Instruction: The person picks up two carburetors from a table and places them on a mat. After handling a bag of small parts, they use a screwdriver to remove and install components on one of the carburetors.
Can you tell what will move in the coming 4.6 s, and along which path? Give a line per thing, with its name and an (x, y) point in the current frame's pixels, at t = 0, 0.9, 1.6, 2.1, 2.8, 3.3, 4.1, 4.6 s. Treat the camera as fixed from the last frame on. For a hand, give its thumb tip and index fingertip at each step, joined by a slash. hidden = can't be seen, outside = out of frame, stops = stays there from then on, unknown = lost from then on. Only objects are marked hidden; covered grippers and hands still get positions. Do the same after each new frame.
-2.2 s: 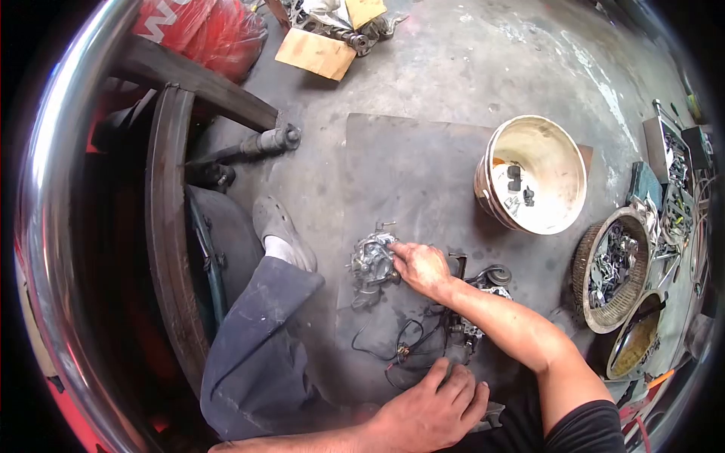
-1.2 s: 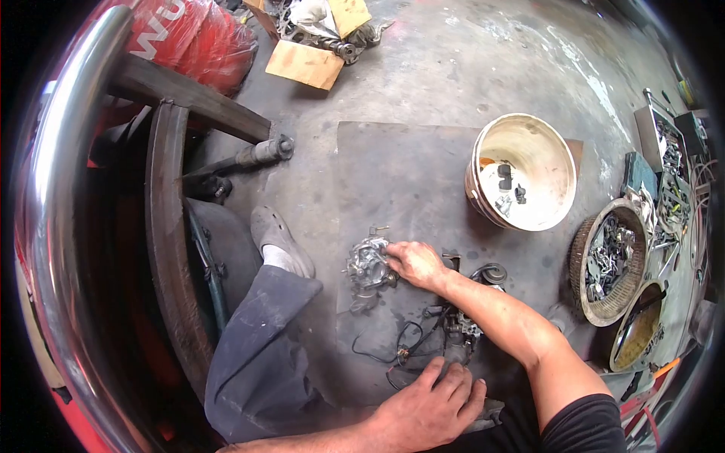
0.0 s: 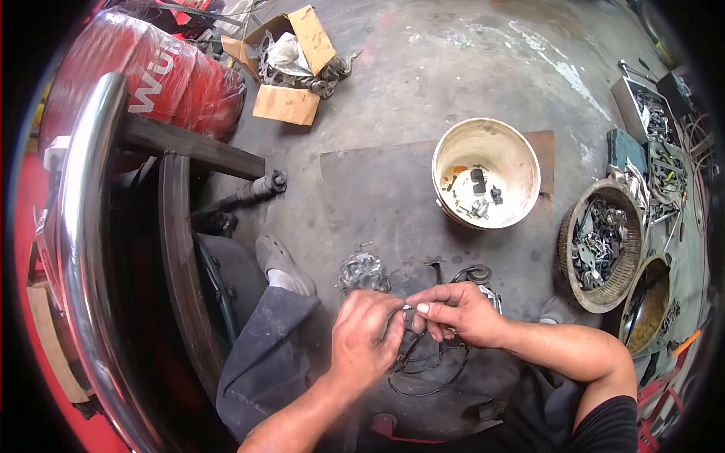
small metal carburetor part: (407, 306) (403, 310) (404, 310) (403, 310) (415, 298) (484, 202) hidden hidden
left hand: (396, 315)/(399, 304) (391, 317)/(395, 308) (391, 319)/(395, 308) (393, 322)/(391, 305) (405, 368)/(395, 354) (406, 368)/(396, 353) (407, 382)/(411, 363) (408, 374)/(409, 367)
right hand: (420, 309)/(407, 305) (417, 309)/(405, 311) (415, 311)/(404, 308) (412, 311)/(404, 307) (419, 301)/(415, 296) (491, 208)/(486, 202) (479, 176)/(477, 172) (470, 168)/(466, 156)

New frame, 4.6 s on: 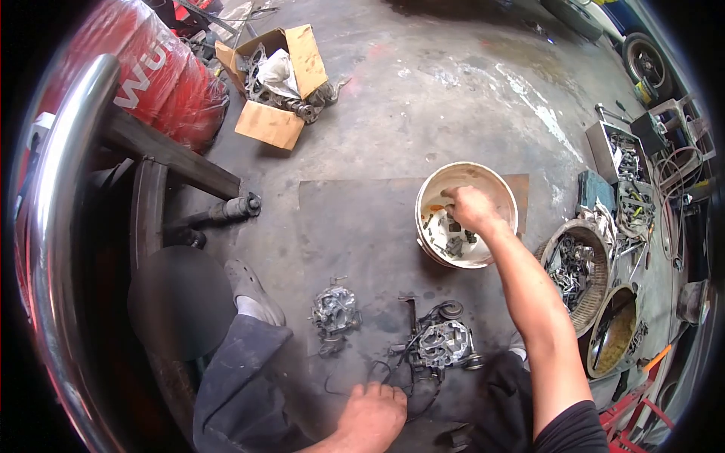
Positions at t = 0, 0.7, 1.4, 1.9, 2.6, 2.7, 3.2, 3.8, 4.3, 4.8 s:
left hand: (392, 407)/(392, 400) (411, 442)/(413, 425) outside/(432, 437) (342, 349)/(349, 311) (344, 349)/(348, 310) (348, 351)/(353, 312) (350, 356)/(353, 317) (353, 347)/(344, 303) (351, 309)/(317, 292) (352, 312)/(315, 290)
right hand: (450, 209)/(447, 197) outside outside outside outside outside outside outside outside outside

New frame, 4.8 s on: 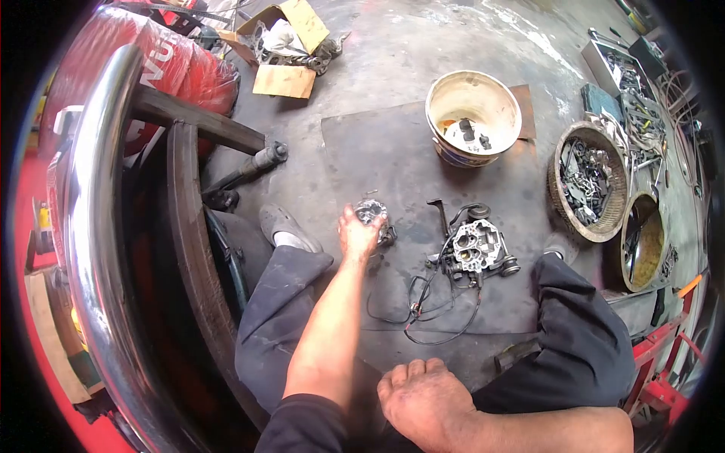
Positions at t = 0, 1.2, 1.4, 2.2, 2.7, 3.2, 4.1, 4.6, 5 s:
left hand: (384, 218)/(347, 205) (382, 221)/(347, 205) (380, 220)/(348, 205) (377, 220)/(376, 216) (373, 219)/(373, 215) (379, 218)/(341, 199) (378, 215)/(346, 207) stops
right hand: (397, 396)/(397, 385) (397, 394)/(396, 383) (395, 394)/(395, 382) (405, 397)/(401, 384) (414, 399)/(410, 386) (411, 402)/(407, 390) (401, 394)/(406, 375) stops

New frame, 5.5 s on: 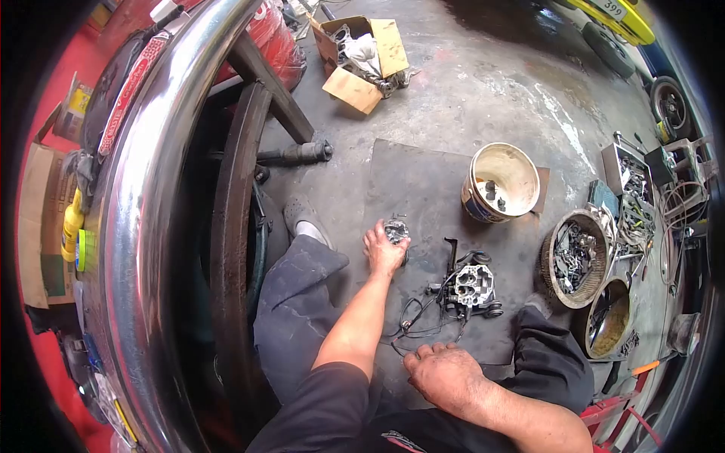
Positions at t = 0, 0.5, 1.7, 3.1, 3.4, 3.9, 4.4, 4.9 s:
left hand: (406, 240)/(379, 220) (406, 240)/(380, 221) (405, 239)/(381, 220) (299, 336)/(297, 316) (292, 367)/(294, 338) unknown
right hand: (414, 381)/(416, 362) (412, 382)/(415, 363) (423, 384)/(420, 369) (416, 389)/(420, 367) (419, 377)/(424, 355) (437, 389)/(436, 362) (440, 399)/(442, 370) (386, 439)/(377, 402)

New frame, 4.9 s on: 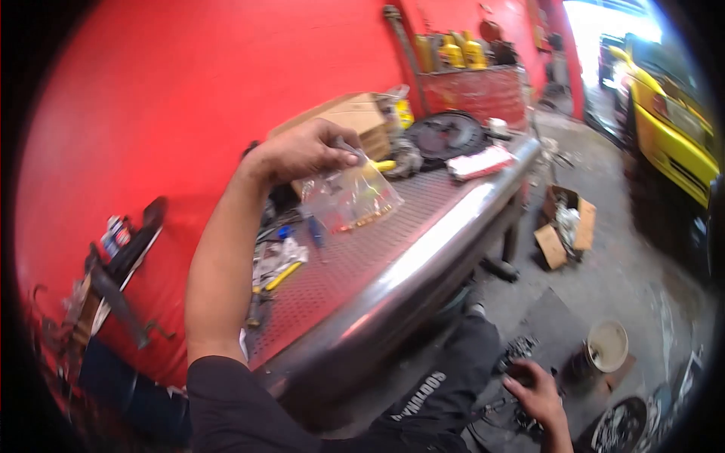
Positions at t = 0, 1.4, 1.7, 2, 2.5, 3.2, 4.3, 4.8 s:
clear plastic bag of small brass parts: (349, 195) (611, 290) (614, 297) (615, 297) (617, 296) (615, 298) stops
left hand: (359, 163)/(356, 161) (600, 295)/(608, 278) (600, 310)/(607, 287) (599, 308)/(602, 295) (600, 305)/(600, 301) (597, 302)/(597, 305) (599, 308)/(603, 307) (596, 301)/(599, 302)
right hand: (506, 385)/(514, 364) (610, 312)/(611, 310) (611, 317)/(612, 315) stops

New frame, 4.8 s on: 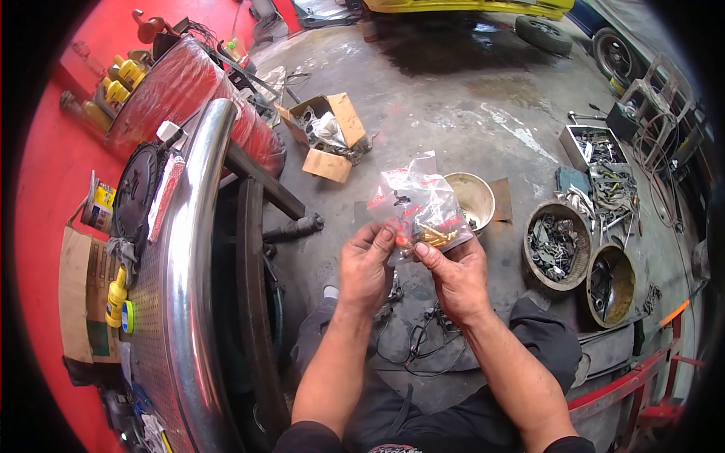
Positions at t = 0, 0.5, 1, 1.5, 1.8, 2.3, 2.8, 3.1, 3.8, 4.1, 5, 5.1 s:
clear plastic bag of small brass parts: (420, 206) (424, 208) (427, 201) (413, 210) (407, 220) (408, 219) (392, 216) (383, 223) (192, 250) (102, 326) hidden hidden
left hand: (387, 231)/(395, 225) (394, 236)/(399, 227) (392, 238)/(393, 232) (390, 245)/(390, 237) (384, 248)/(385, 241) (401, 255)/(397, 241) (370, 247)/(368, 234) (366, 248)/(361, 234) (178, 283)/(174, 272) (92, 345)/(90, 341) (323, 377)/(313, 359) (335, 371)/(325, 352)
right hand: (420, 246)/(428, 218) (425, 245)/(432, 219) (430, 239)/(434, 210) (423, 243)/(426, 222) (419, 239)/(423, 215) (422, 241)/(425, 216) (410, 252)/(414, 230) (411, 249)/(413, 233) (475, 214)/(464, 202) (518, 209)/(504, 198) (563, 214)/(548, 196) (568, 218)/(553, 200)

